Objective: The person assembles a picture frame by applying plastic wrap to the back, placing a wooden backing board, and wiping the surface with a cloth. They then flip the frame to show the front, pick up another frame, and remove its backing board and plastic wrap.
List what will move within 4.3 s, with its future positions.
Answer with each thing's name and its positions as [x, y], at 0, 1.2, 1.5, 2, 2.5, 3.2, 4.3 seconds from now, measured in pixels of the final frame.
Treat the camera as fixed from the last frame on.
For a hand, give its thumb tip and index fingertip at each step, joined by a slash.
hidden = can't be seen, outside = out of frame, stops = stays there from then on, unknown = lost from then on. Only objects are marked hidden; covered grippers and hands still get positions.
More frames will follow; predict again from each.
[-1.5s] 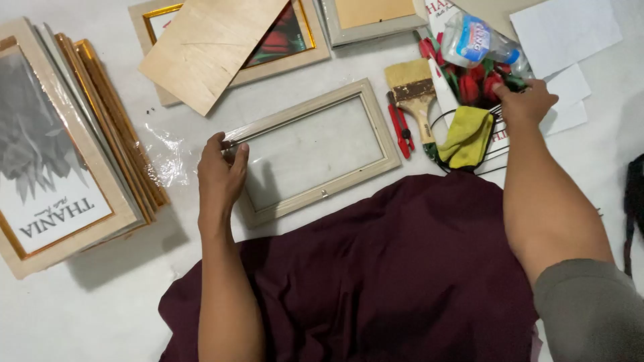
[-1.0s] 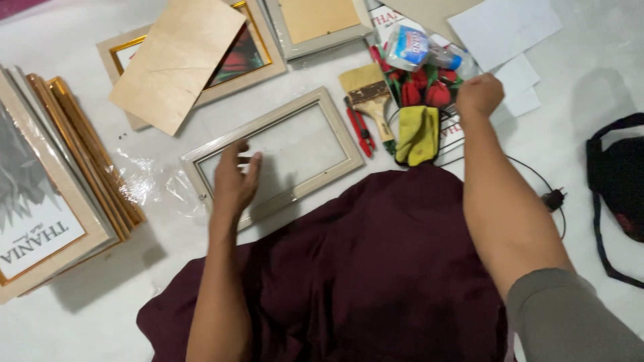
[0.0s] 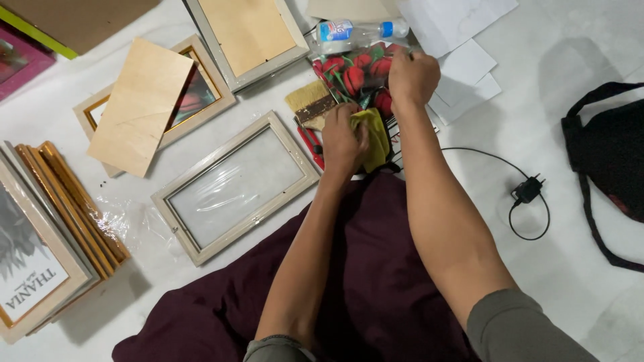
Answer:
tulip print card with plain beige back: [360, 68] [31, 242] [164, 207] [218, 183] [226, 188] [232, 189] [217, 183]
left hand: [362, 126]/[355, 107] outside/[58, 208] [101, 231]/[123, 225] [171, 212]/[158, 206] [176, 221]/[162, 208] [223, 236]/[200, 198] [232, 230]/[204, 206]
right hand: [405, 54]/[397, 76] [168, 230]/[172, 232] [233, 164]/[195, 148] [279, 151]/[276, 136] [286, 161]/[286, 140] [280, 184]/[269, 150] [277, 194]/[268, 169]

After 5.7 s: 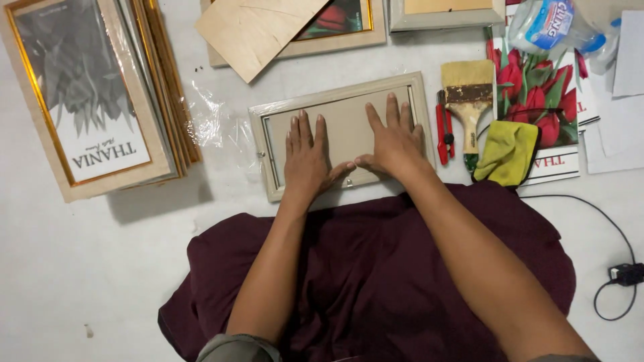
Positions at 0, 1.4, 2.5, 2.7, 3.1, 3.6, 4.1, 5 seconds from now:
clear plastic wrap: [220, 129] [220, 129] [231, 131] [297, 144] [323, 127] [330, 141] [332, 141] [334, 147]
left hand: [355, 165]/[320, 117] [345, 171]/[317, 119] [276, 133]/[260, 126] [357, 157]/[349, 136] [350, 151]/[344, 153] [315, 146]/[304, 128] [330, 146]/[324, 142] [324, 139]/[324, 139]
right hand: [359, 160]/[370, 107] [362, 164]/[373, 111] [356, 151]/[365, 115] [353, 116]/[370, 99] [360, 135]/[387, 106] [356, 143]/[367, 121] [354, 142]/[360, 116] [354, 146]/[342, 132]

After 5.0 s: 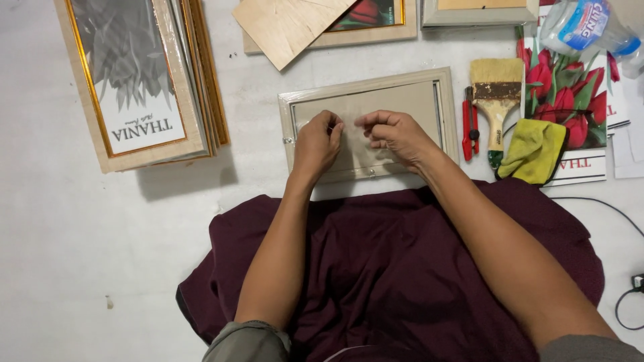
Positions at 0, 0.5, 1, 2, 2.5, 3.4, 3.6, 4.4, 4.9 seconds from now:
clear plastic wrap: [351, 133] [351, 131] [353, 134] [351, 130] [366, 127] [366, 126] [366, 126] [362, 126] [361, 126]
left hand: [340, 127]/[340, 128] [340, 127]/[339, 129] [342, 128]/[341, 128] [339, 124]/[340, 125] [310, 121]/[300, 111] [293, 138]/[282, 122] stops
right hand: [370, 135]/[358, 121] [370, 152]/[360, 112] [371, 138]/[353, 112] [363, 137]/[368, 134] [435, 122]/[441, 111] [447, 124]/[452, 108] [446, 124]/[452, 107] [416, 132]/[415, 96] [422, 131]/[451, 114]

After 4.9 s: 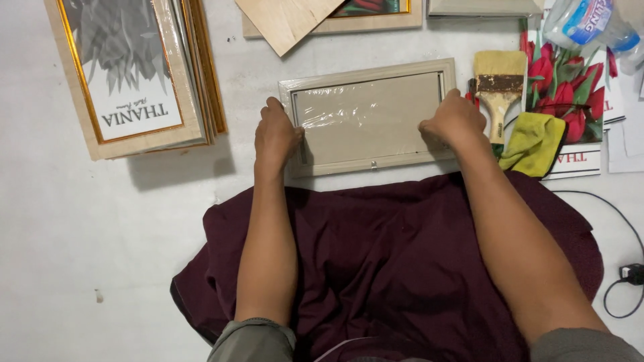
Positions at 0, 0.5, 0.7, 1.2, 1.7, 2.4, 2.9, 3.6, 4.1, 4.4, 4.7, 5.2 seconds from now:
left hand: [299, 131]/[281, 115] [300, 132]/[282, 113] [300, 132]/[281, 112] [299, 131]/[280, 113] [300, 132]/[280, 113] [307, 137]/[283, 108] [354, 164]/[334, 117] [290, 128]/[287, 122] [294, 143]/[294, 135] [301, 133]/[300, 122] [351, 151]/[344, 105] [361, 156]/[351, 105]
right hand: [422, 124]/[450, 108] [435, 120]/[432, 127] [417, 109]/[446, 93] [414, 109]/[437, 91] [425, 106]/[446, 89] [447, 108]/[456, 89] [441, 109]/[448, 87] [392, 143]/[392, 100] [395, 142]/[396, 97] [390, 142]/[401, 92] [380, 147]/[391, 96] [378, 143]/[390, 97]

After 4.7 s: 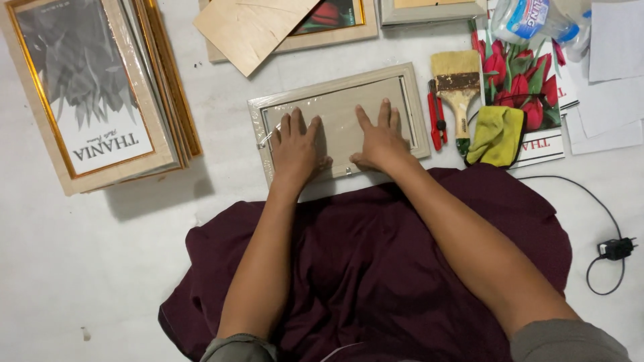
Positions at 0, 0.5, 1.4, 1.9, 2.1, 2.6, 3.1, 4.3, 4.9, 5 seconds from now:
wooden backing board: [254, 26] [254, 26] [265, 9] outside [282, 14] [322, 69] [316, 107] [304, 119] [295, 137] [294, 138]
left hand: [327, 162]/[316, 120] [337, 166]/[324, 118] [253, 76]/[232, 87] [229, 47]/[227, 51] [224, 72]/[223, 74] [253, 125]/[250, 110] [244, 109]/[224, 98] [255, 116]/[249, 125] [253, 127]/[241, 140] [252, 129]/[238, 143]
right hand: [354, 156]/[360, 108] [352, 153]/[359, 108] [352, 150]/[360, 113] [354, 147]/[361, 114] [376, 103]/[384, 77] [412, 85]/[407, 79] [436, 68]/[432, 44] [398, 98]/[397, 115] [400, 132]/[434, 110] [402, 132]/[435, 111]

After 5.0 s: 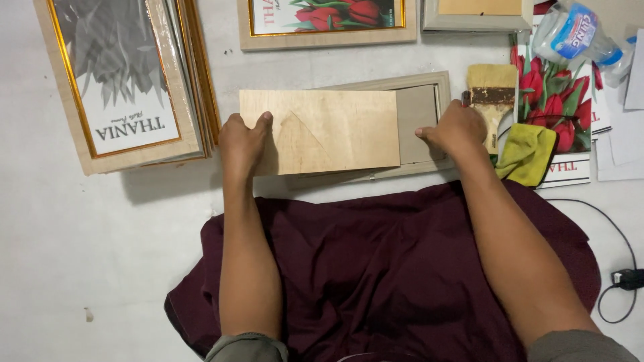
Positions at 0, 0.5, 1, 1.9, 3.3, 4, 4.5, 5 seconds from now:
wooden backing board: [320, 131] [323, 136] [346, 133] [364, 132] [365, 131] [358, 116] stops
left hand: [269, 118]/[252, 131] [291, 147]/[247, 143] [309, 144]/[270, 141] [303, 142]/[283, 136] [307, 138]/[296, 115] [286, 145]/[274, 124] [276, 135]/[276, 130] [279, 132]/[275, 129]
right hand: [419, 133]/[454, 114] [418, 131]/[450, 113] [416, 133]/[449, 120] [421, 133]/[449, 118] [423, 126]/[434, 90] [327, 160]/[329, 131] [291, 165]/[306, 127] [290, 162]/[311, 114]

